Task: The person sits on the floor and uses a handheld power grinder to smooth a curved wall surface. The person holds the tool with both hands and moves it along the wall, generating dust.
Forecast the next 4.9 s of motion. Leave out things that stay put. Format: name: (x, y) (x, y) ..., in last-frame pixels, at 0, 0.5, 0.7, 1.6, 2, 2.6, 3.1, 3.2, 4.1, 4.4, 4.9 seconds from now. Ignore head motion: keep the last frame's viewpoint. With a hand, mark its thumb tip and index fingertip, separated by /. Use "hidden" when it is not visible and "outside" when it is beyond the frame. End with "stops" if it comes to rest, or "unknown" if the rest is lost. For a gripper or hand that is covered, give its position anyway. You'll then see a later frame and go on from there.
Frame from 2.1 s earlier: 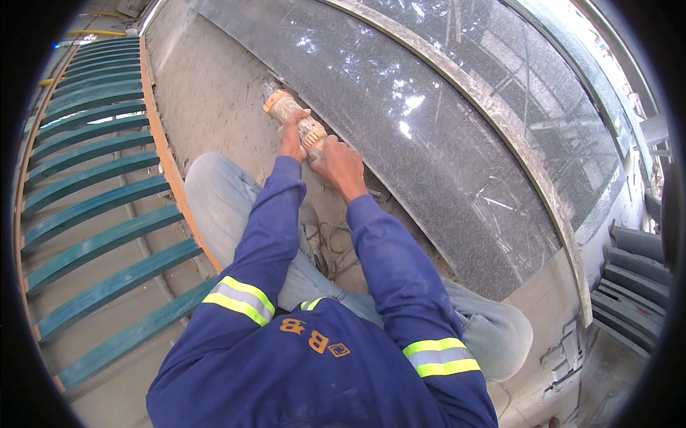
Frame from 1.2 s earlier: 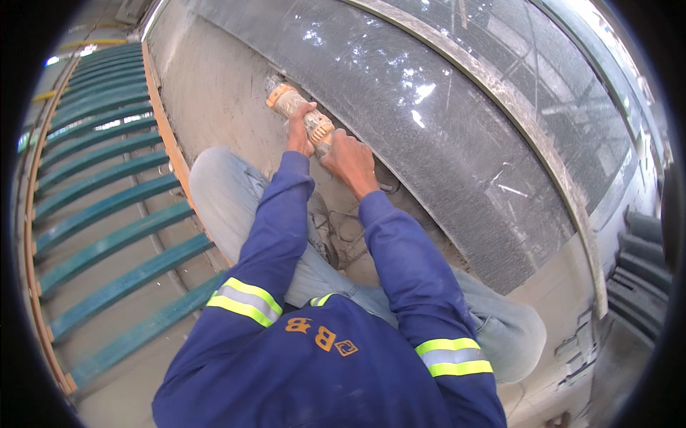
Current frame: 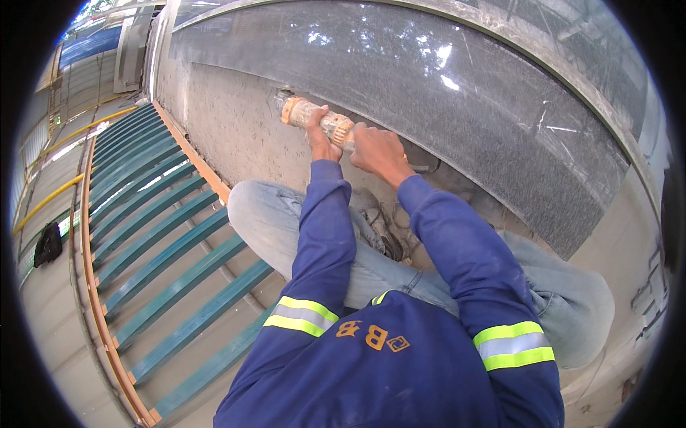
orange angle grinder: (329, 123) (331, 125) (332, 125) (331, 124) (332, 124) (331, 124) (330, 122) (330, 123) (331, 123) (332, 127) (307, 128)
left hand: (324, 107)/(324, 109) (326, 108)/(325, 109) (326, 109)/(326, 109) (327, 109)/(326, 109) (328, 107)/(326, 109) (328, 108)/(327, 109) (327, 106)/(326, 107) (327, 107)/(326, 107) (328, 107)/(327, 108) (329, 110)/(328, 111) (318, 124)/(311, 111)
right hand: (364, 150)/(366, 141) (366, 154)/(369, 144) (367, 154)/(370, 144) (368, 156)/(370, 145) (368, 155)/(370, 144) (368, 154)/(371, 143) (365, 152)/(366, 139) (365, 152)/(366, 140) (367, 152)/(369, 142) (370, 156)/(373, 146) (333, 160)/(336, 145)

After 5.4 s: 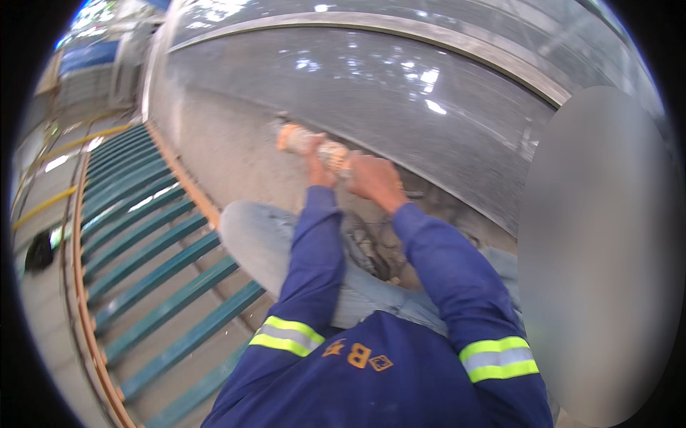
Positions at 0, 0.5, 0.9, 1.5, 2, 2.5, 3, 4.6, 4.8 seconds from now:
orange angle grinder: (327, 152) (327, 154) (325, 152) (326, 151) (297, 141) (291, 153) (273, 166) (319, 211) (325, 215)
left hand: (319, 137)/(316, 133) (323, 139)/(323, 140) (321, 137)/(322, 138) (322, 135)/(322, 136) (288, 127)/(289, 128) (281, 134)/(287, 136) (273, 141)/(276, 147) (321, 187)/(313, 195) (330, 201)/(318, 209)
right hand: (355, 181)/(360, 167) (362, 181)/(364, 171) (360, 179)/(361, 169) (360, 178)/(364, 166) (328, 170)/(338, 148) (335, 170)/(351, 147) (589, 176)/(589, 169) outside outside

